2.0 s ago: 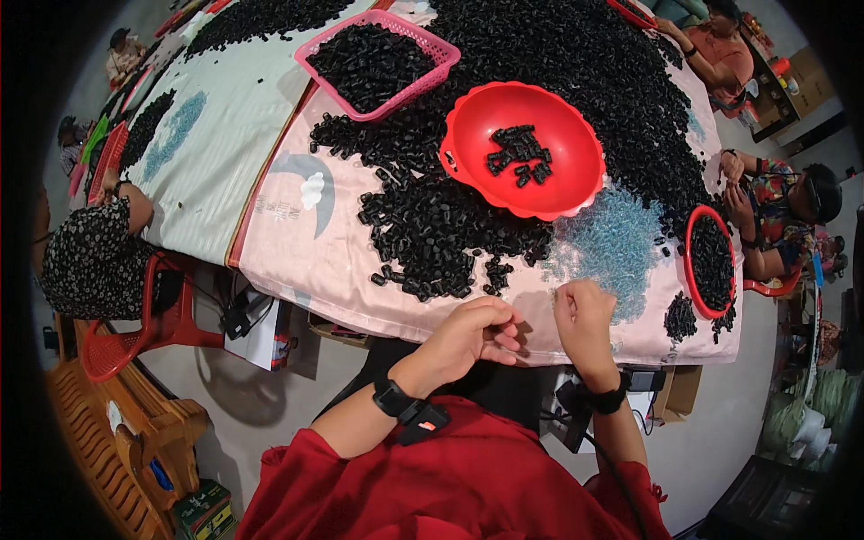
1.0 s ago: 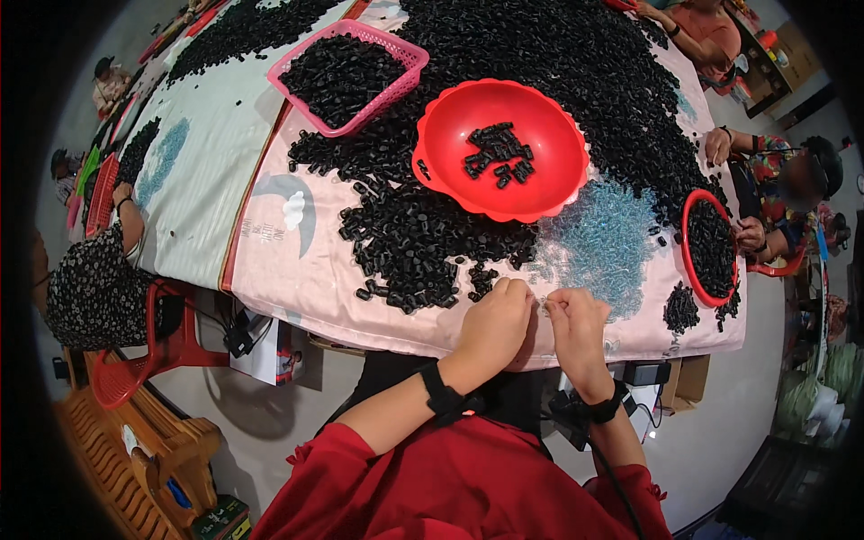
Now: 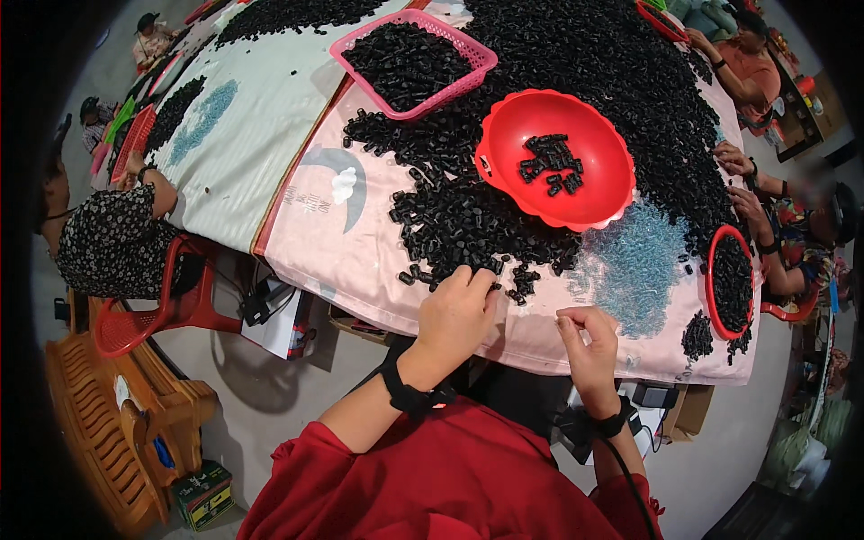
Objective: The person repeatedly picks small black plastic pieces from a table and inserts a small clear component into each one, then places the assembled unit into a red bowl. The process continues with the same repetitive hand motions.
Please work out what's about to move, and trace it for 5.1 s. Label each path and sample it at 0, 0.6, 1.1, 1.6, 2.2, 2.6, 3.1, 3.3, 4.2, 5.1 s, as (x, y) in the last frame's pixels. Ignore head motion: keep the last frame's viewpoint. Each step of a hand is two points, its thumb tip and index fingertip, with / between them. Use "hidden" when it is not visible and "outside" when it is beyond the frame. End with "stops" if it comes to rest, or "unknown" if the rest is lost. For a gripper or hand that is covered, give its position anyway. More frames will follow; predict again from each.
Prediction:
black plastic tube piece: hidden (497, 287) (495, 288) (494, 290) (530, 337) (531, 339) (530, 340) (531, 341) (526, 339) (523, 340)
small clear component: (558, 319) (562, 320) (561, 319) (561, 317) (548, 333) (542, 336) (541, 338) hidden hidden hidden
left hand: (495, 293)/(492, 281) (495, 294)/(493, 288) (502, 302)/(501, 293) (495, 300)/(491, 289) (527, 334)/(542, 333) (529, 339)/(539, 334) (528, 341)/(535, 336) (526, 343)/(536, 337) (524, 342)/(531, 336) (518, 343)/(526, 336)
right hand: (557, 322)/(560, 320) (561, 324)/(565, 318) (561, 325)/(564, 317) (562, 323)/(563, 314) (551, 340)/(552, 331) (545, 346)/(547, 337) (547, 346)/(546, 340) (547, 344)/(547, 340) (541, 350)/(537, 337) (535, 347)/(534, 338)

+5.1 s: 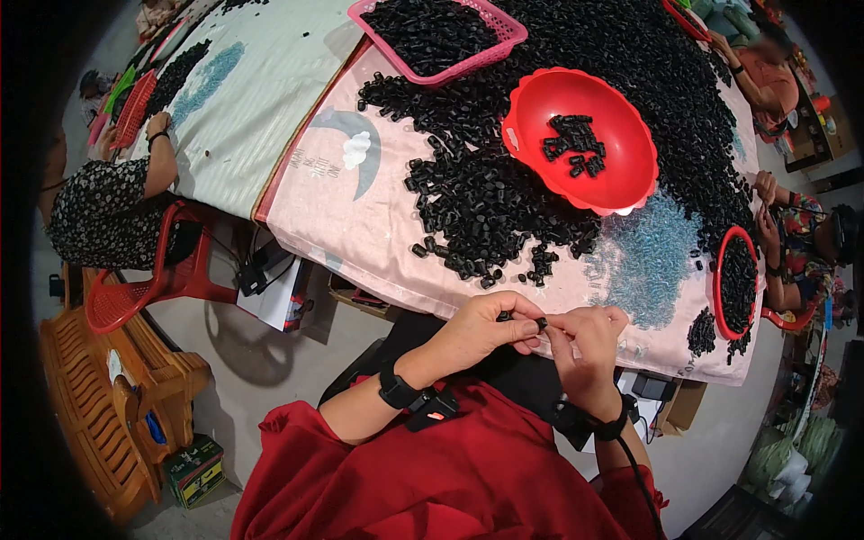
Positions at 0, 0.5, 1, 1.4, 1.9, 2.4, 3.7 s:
right hand: (549, 331)/(551, 321) (554, 330)/(555, 326) (553, 329)/(556, 323) (551, 332)/(558, 326) (555, 334)/(558, 330) (551, 338)/(552, 328) (577, 327)/(574, 313)

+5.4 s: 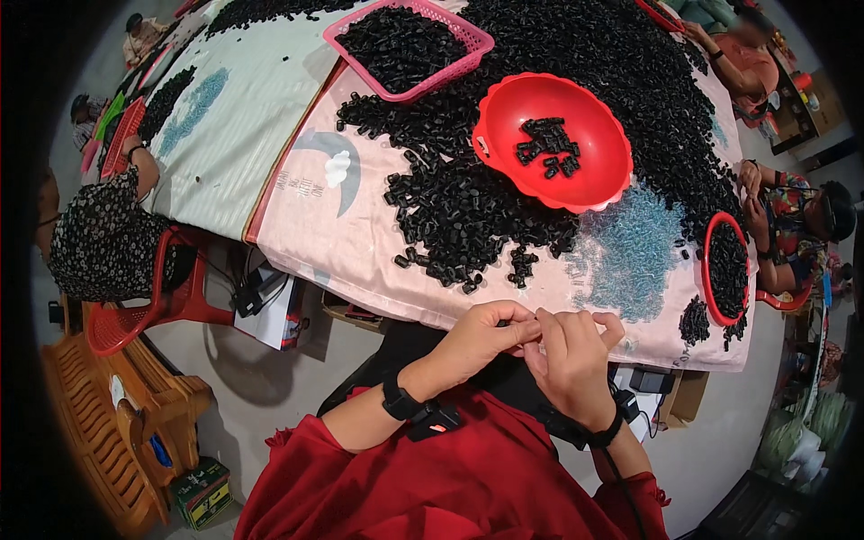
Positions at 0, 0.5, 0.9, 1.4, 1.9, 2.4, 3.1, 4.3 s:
black plastic tube piece: (532, 328) (534, 329) (528, 334) (515, 317) hidden hidden hidden hidden
left hand: (534, 322)/(541, 328) (528, 323)/(529, 342) (522, 329)/(527, 341) (509, 304)/(526, 316) (533, 211)/(534, 202) (524, 188)/(510, 167) (503, 252)/(502, 249) (507, 275)/(503, 269)
right hand: (534, 343)/(540, 314) (534, 342)/(541, 318) (529, 348)/(533, 324) (577, 286)/(582, 286) (593, 285)/(597, 279) (600, 292)/(600, 281) (547, 280)/(544, 260) (542, 282)/(530, 254)

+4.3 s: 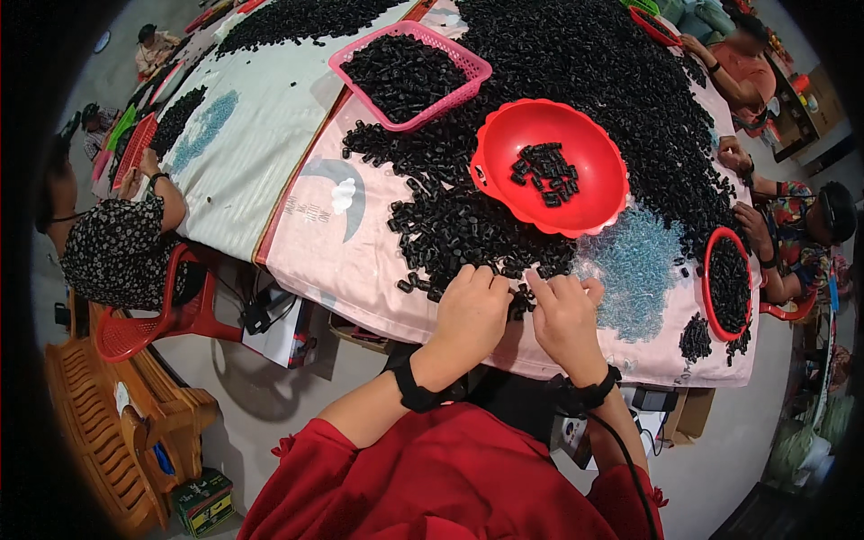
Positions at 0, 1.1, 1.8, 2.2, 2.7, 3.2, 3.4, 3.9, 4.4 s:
small black cap: hidden hidden hidden hidden hidden hidden hidden (547, 309) (542, 336)
left hand: (506, 299)/(502, 293) (513, 336)/(527, 330) (512, 330)/(527, 330) (518, 336)/(527, 331) (520, 343)/(526, 335) (516, 342)/(521, 332) (515, 344)/(520, 334) (518, 355)/(525, 350) (519, 350)/(531, 342)
right hand: (541, 305)/(529, 278) (540, 335)/(538, 324) (543, 342)/(542, 333) (539, 348)/(539, 340) (539, 346)/(537, 340) (533, 352)/(524, 336) (531, 346)/(524, 328) (544, 318)/(550, 310) (546, 343)/(547, 333)

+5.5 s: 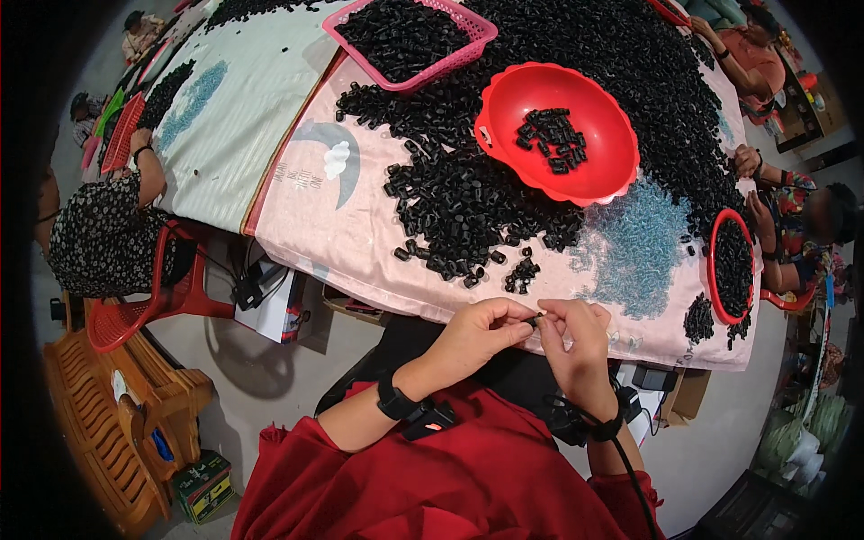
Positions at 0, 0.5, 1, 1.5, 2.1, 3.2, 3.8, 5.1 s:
small clear component: hidden hidden hidden hidden hidden (567, 295) (547, 318) hidden
left hand: (527, 328)/(535, 317) (525, 323)/(533, 322) (528, 322)/(534, 327) (526, 326)/(530, 344) (522, 311)/(531, 319) (535, 317)/(531, 311) (529, 315)/(541, 314) (531, 317)/(541, 313)
right hand: (541, 325)/(542, 312) (531, 341)/(540, 311) (529, 341)/(539, 317) (525, 349)/(540, 344) (579, 305)/(580, 289) (573, 301)/(576, 295) (554, 323)/(556, 314) (550, 323)/(546, 314)

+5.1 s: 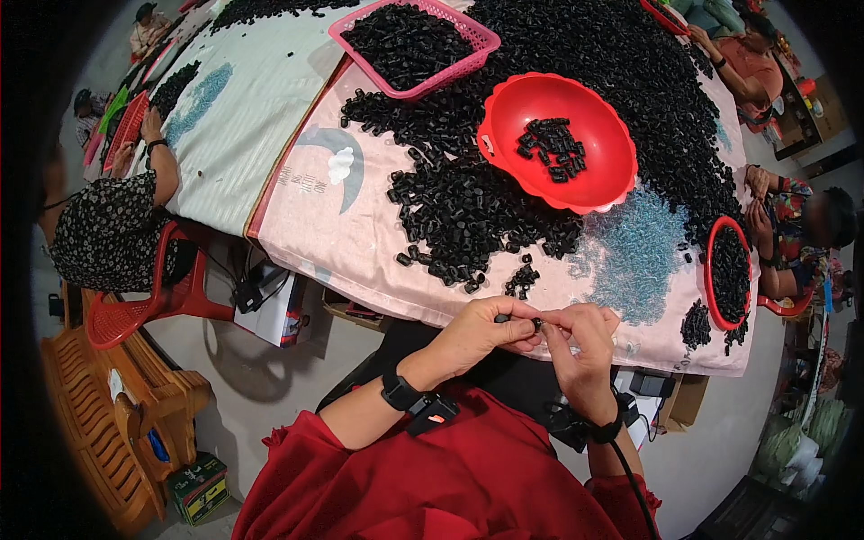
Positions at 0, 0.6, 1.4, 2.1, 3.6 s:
small black cap: hidden hidden (554, 282) (545, 313) (539, 329)
left hand: (530, 322)/(540, 318) (527, 321)/(538, 319) (523, 322)/(536, 321) (525, 316)/(534, 318) (530, 328)/(534, 337)
right hand: (549, 328)/(546, 319) (544, 328)/(538, 316) (556, 290)/(558, 281) (551, 319)/(549, 306) (533, 349)/(546, 323)

